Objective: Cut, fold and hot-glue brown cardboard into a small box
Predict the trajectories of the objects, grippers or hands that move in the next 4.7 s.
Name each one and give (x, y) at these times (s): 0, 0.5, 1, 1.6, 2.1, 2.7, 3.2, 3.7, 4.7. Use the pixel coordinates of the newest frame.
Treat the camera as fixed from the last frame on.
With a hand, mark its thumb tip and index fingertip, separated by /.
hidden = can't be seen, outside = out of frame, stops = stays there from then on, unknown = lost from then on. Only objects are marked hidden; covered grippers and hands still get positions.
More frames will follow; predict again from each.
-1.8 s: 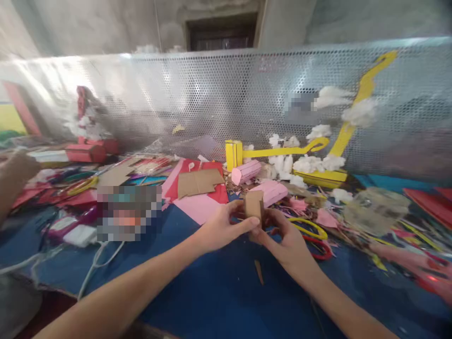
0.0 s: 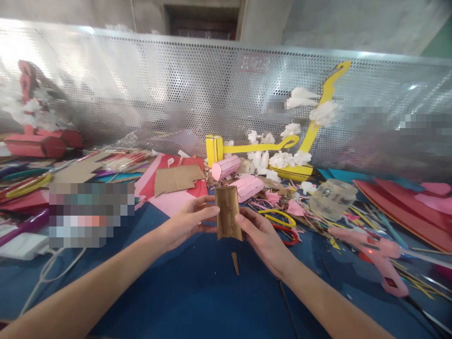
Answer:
folded brown cardboard box piece: (228, 213) (229, 218) (226, 223) (232, 229) (233, 230) (232, 231) (229, 230) (229, 222) (219, 207)
left hand: (223, 208)/(223, 203) (229, 221)/(230, 203) (226, 209)/(222, 206) (224, 210)/(224, 214) (224, 214)/(221, 215) (223, 212)/(223, 214) (224, 213)/(223, 213) (225, 212)/(221, 207) (206, 190)/(204, 196)
right hand: (235, 215)/(228, 214) (238, 214)/(229, 206) (233, 218)/(228, 210) (237, 217)/(230, 213) (239, 217)/(230, 213) (238, 220)/(229, 213) (238, 221)/(228, 212) (236, 220)/(230, 212) (277, 191)/(258, 193)

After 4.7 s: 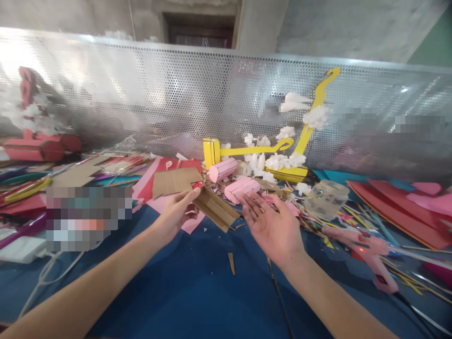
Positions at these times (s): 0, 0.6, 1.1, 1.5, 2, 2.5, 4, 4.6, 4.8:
folded brown cardboard box piece: (215, 208) (220, 212) (231, 218) stops
left hand: (203, 192)/(200, 197) (206, 193)/(207, 198) (231, 233)/(233, 222) (234, 235)/(233, 224) (236, 237)/(234, 227) (235, 237)/(232, 228) (238, 242)/(234, 229) (236, 237)/(231, 226) (237, 237)/(232, 226)
right hand: (271, 192)/(253, 194) (238, 211)/(236, 205) (231, 219)/(230, 222) (236, 221)/(235, 224) (238, 225)/(235, 226) (236, 223)/(232, 223) (239, 226)/(235, 226) (236, 220)/(232, 222) (234, 219)/(232, 224)

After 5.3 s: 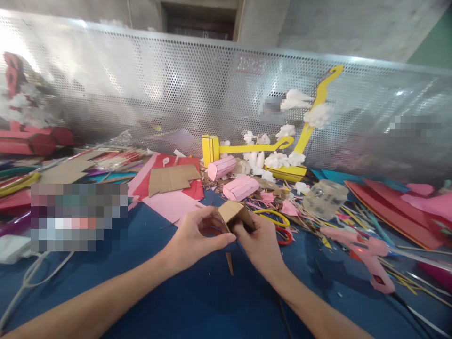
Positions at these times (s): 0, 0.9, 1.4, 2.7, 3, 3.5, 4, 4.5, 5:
folded brown cardboard box piece: (234, 218) (226, 211) (210, 215) stops
left hand: (236, 237)/(228, 227) (219, 213)/(222, 201) (216, 212)/(212, 210) (209, 219)/(210, 215) (212, 217)/(211, 214) (209, 220)/(211, 214) (207, 222)/(209, 216) (205, 221)/(210, 215) (212, 217)/(214, 213)
right hand: (236, 221)/(232, 229) (233, 222)/(224, 213) (218, 236)/(212, 210) (214, 241)/(206, 214) (217, 238)/(211, 207) (216, 240)/(208, 212) (214, 243)/(206, 213) (214, 242)/(206, 212) (217, 238)/(211, 209)

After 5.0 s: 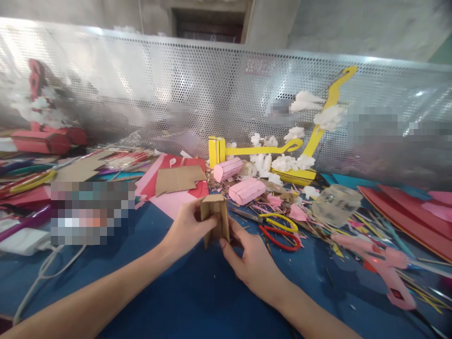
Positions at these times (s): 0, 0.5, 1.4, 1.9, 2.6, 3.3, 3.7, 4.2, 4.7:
folded brown cardboard box piece: (215, 219) (212, 220) (216, 213) (218, 209) (217, 214) (215, 214) (217, 211) (215, 212) (214, 214)
left hand: (218, 219)/(220, 215) (212, 223)/(216, 217) (214, 213)/(201, 188) (214, 211)/(221, 210) (212, 210)/(218, 214) (209, 209)/(215, 213) (215, 212)/(217, 219) (209, 211)/(215, 210) (209, 210)/(213, 213)
right hand: (223, 240)/(217, 211) (220, 244)/(213, 214) (220, 237)/(212, 219) (218, 236)/(214, 215) (215, 242)/(213, 220) (218, 236)/(211, 222) (224, 227)/(216, 218) (222, 229)/(216, 218) (214, 239)/(213, 220)

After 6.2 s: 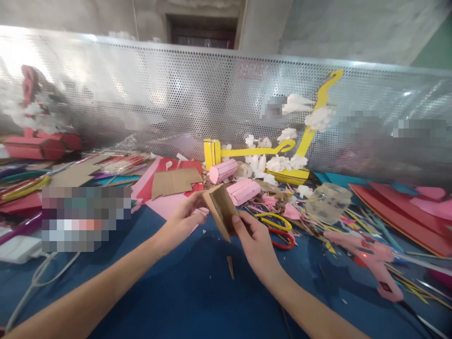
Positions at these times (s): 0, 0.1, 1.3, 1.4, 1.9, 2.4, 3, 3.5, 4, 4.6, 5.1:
folded brown cardboard box piece: (221, 211) (220, 214) (231, 236) (231, 235) (231, 237) (231, 236) (201, 192) (213, 209) (224, 235) (227, 234) (223, 214)
left hand: (206, 216)/(215, 199) (216, 219)/(222, 205) (235, 238)/(235, 227) (235, 237)/(235, 226) (230, 242)/(236, 225) (229, 240)/(234, 224) (194, 197)/(200, 185) (208, 225)/(210, 206) (222, 238)/(228, 225) (225, 239)/(229, 224) (220, 228)/(222, 208)
right hand: (232, 214)/(223, 218) (232, 214)/(225, 219) (233, 229)/(228, 226) (235, 229)/(226, 222) (235, 233)/(226, 217) (235, 233)/(226, 217) (252, 219)/(247, 224) (260, 204)/(256, 207) (232, 229)/(224, 231) (228, 229)/(221, 228) (242, 217)/(235, 215)

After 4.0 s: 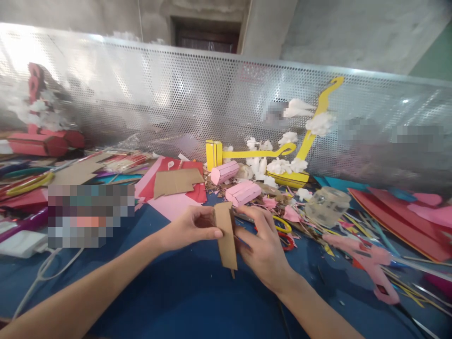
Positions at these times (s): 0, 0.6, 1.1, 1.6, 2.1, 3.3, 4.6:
folded brown cardboard box piece: (226, 234) (229, 234) (226, 214) (225, 214) (203, 204) (201, 223) (207, 230)
scissors with red and yellow handles: (268, 229) (268, 229) (268, 229) (268, 229) (262, 224) (250, 222) (250, 225)
left hand: (225, 237)/(230, 225) (228, 238)/(231, 224) (223, 228)/(225, 208) (221, 224)/(223, 203) (198, 195)/(204, 196) (206, 199)/(218, 216) (210, 204)/(220, 229)
right hand: (234, 229)/(226, 231) (230, 229)/(223, 228) (244, 217)/(237, 216) (246, 210)/(241, 220) (276, 237)/(270, 232) (249, 227)/(249, 215) (240, 236)/(253, 222)

